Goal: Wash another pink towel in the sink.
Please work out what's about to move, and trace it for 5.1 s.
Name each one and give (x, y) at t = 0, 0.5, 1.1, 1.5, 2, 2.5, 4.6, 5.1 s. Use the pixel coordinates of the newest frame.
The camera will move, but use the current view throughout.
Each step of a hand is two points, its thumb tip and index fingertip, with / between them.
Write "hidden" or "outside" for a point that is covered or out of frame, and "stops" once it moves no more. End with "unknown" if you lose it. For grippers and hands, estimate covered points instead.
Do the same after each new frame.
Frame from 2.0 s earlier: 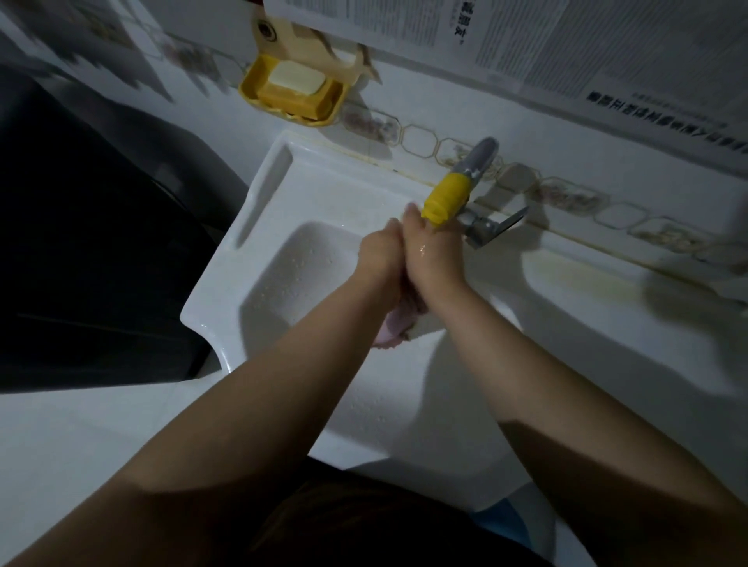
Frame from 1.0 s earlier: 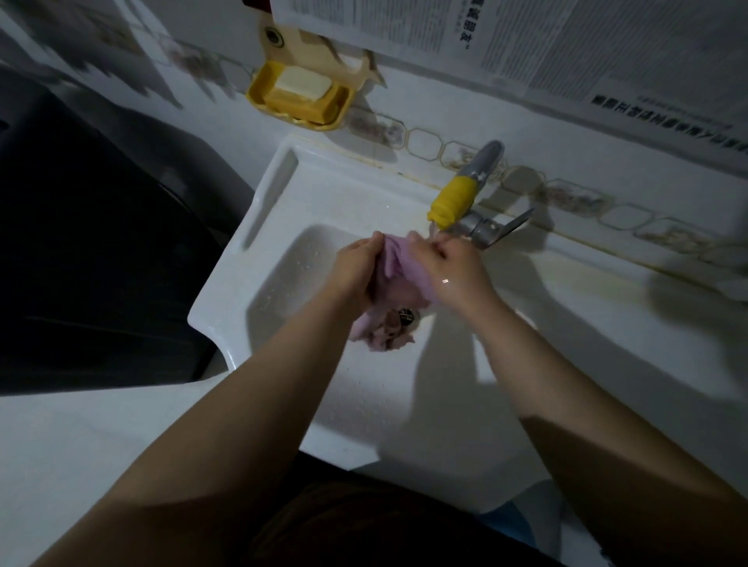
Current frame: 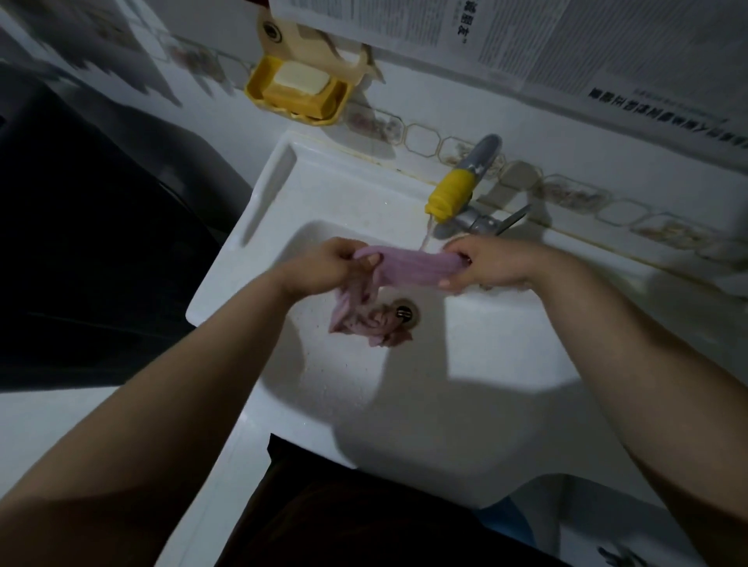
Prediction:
pink towel: (388, 275) (387, 256) (407, 300) (391, 276) (393, 315) (396, 267) (417, 272) (403, 274)
left hand: (381, 256)/(377, 274) (376, 203)/(393, 224) (419, 220)/(437, 238) (401, 259)/(402, 260) (409, 226)/(411, 239) (395, 211)/(423, 242) (413, 235)/(428, 275) (403, 223)/(424, 256)
right hand: (433, 287)/(430, 272) (412, 219)/(425, 237) (415, 196)/(419, 223) (447, 193)/(449, 215) (399, 209)/(400, 241) (413, 225)/(403, 230) unknown

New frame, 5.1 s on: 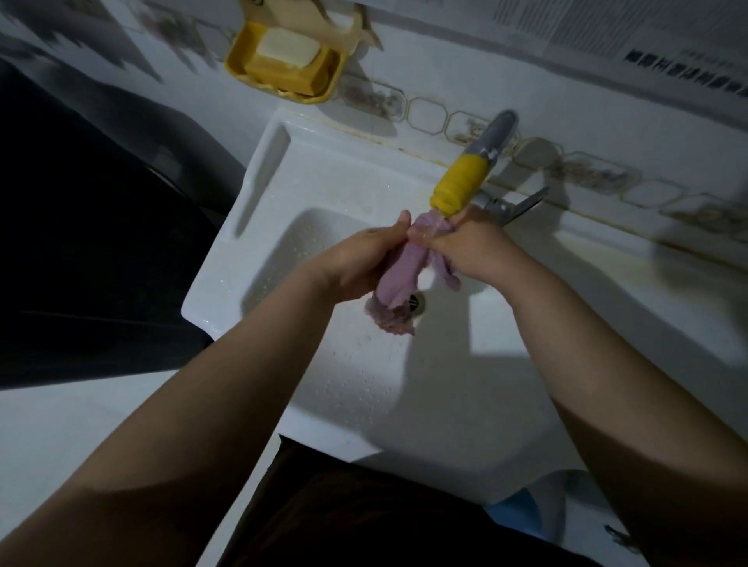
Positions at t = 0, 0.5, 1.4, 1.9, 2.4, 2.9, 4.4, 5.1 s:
pink towel: (407, 269) (404, 282) (415, 267) (398, 292) (411, 277) (407, 269) (410, 305) (388, 264)
left hand: (405, 213)/(430, 248) (395, 203)/(413, 230) (371, 262)/(399, 300) (410, 259)/(413, 284) (389, 252)/(401, 262) (353, 194)/(365, 225) (423, 237)/(435, 246) (339, 195)/(347, 202)
right hand: (410, 226)/(435, 244) (407, 209)/(421, 251) (426, 236)/(415, 244) (444, 302)/(435, 280) (409, 300)/(416, 295) (451, 246)/(443, 249) (424, 203)/(417, 229) (417, 268)/(430, 283)

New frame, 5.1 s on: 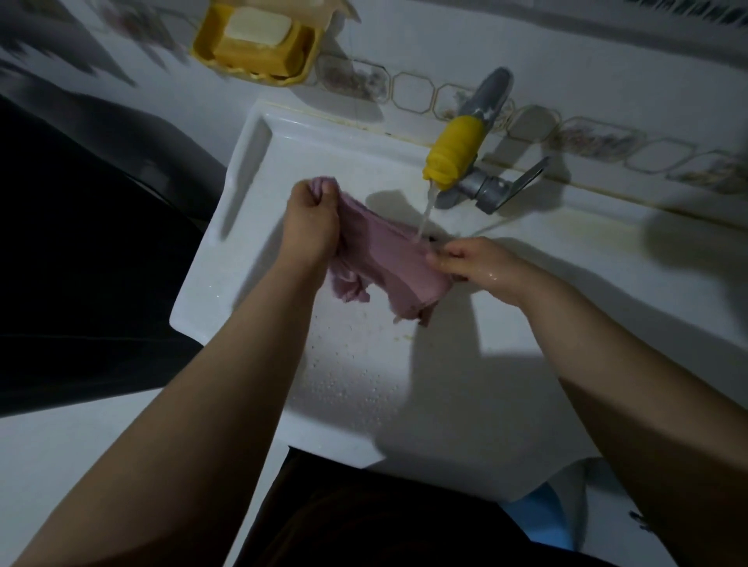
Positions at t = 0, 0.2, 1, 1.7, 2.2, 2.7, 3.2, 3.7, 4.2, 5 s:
pink towel: (383, 254) (394, 270) (425, 286) (394, 286) (408, 256) (435, 290) (406, 264) (395, 260) stops
left hand: (326, 184)/(336, 191) (353, 227)/(363, 233) (407, 205)/(430, 233) (406, 264)/(382, 275) (390, 185)/(393, 221) (425, 208)/(446, 239) (390, 191)/(428, 247) (397, 248)/(377, 258) (375, 190)/(392, 212) (390, 201)/(403, 252)
right hand: (415, 255)/(430, 270) (401, 216)/(405, 254) (412, 177)/(408, 209) (395, 243)/(418, 258) (424, 196)/(415, 231) (429, 187)/(425, 214) (414, 206)/(415, 229) (433, 227)/(438, 245) (383, 198)/(398, 230) (408, 218)/(407, 238)

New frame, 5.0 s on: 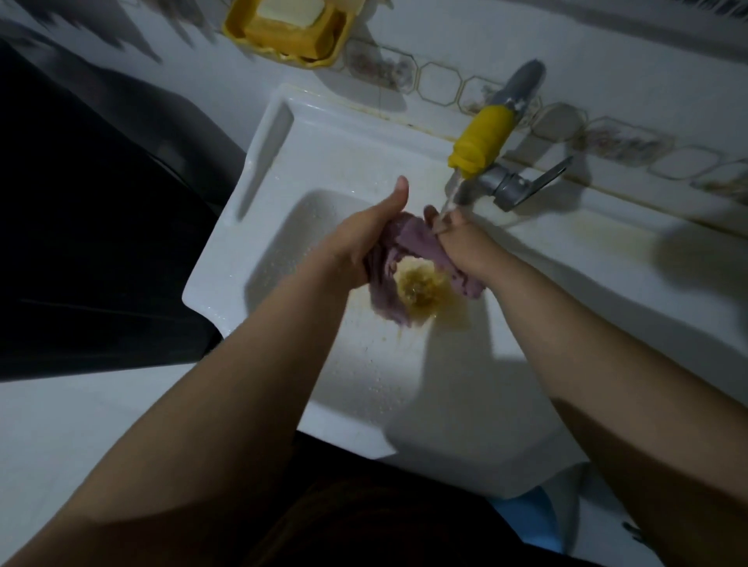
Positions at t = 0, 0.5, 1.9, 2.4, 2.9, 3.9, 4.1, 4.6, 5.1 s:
pink towel: (409, 246) (384, 311) (444, 265) (422, 228) (418, 216) (426, 262) (423, 242) (404, 229) (419, 226)
left hand: (410, 190)/(419, 242) (396, 272)/(383, 290) (432, 207)/(437, 216) (422, 220)/(421, 224) (387, 170)/(390, 189) (441, 191)/(464, 217) (426, 207)/(435, 225) (379, 202)/(387, 203) (417, 205)/(418, 208)
right hand: (425, 210)/(422, 230) (399, 318)/(420, 288) (436, 177)/(435, 216) (460, 216)/(465, 206) (458, 195)/(451, 200) (444, 170)/(439, 203) (456, 191)/(452, 213) (460, 212)/(443, 220) (447, 170)/(428, 205)

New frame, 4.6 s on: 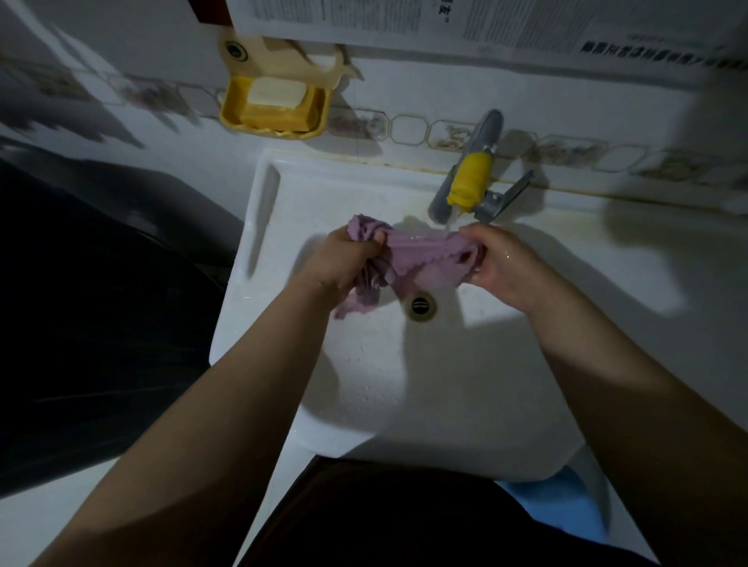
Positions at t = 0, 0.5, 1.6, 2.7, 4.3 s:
pink towel: (409, 257) (420, 252) (409, 264) (415, 244) (414, 302)
left hand: (382, 238)/(389, 237) (415, 234)/(418, 238) (397, 239)/(412, 245) (378, 232)/(405, 229) (458, 302)/(446, 255)
right hand: (454, 234)/(444, 245) (436, 202)/(423, 232) (437, 210)/(440, 233) (483, 194)/(440, 202) (435, 286)/(442, 246)

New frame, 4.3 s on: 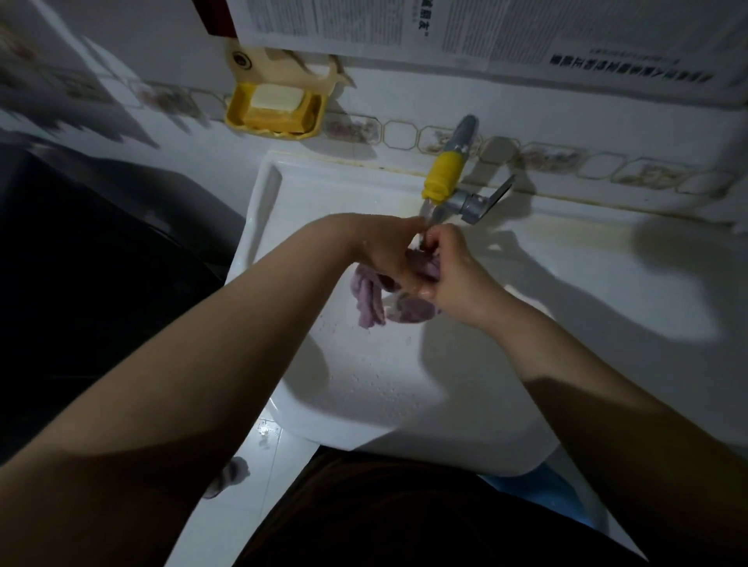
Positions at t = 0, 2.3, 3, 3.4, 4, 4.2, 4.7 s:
pink towel: (395, 292) (412, 246) (398, 236) (420, 211) (430, 245) (435, 239) (416, 288)
left hand: (434, 292)/(427, 250) (385, 215)/(394, 234) unknown
right hand: (416, 278)/(423, 240) (442, 208)/(432, 223) (380, 250)/(396, 203) (392, 203)/(413, 197) (451, 188)/(440, 189) (471, 206)/(489, 212) (450, 322)/(467, 318)

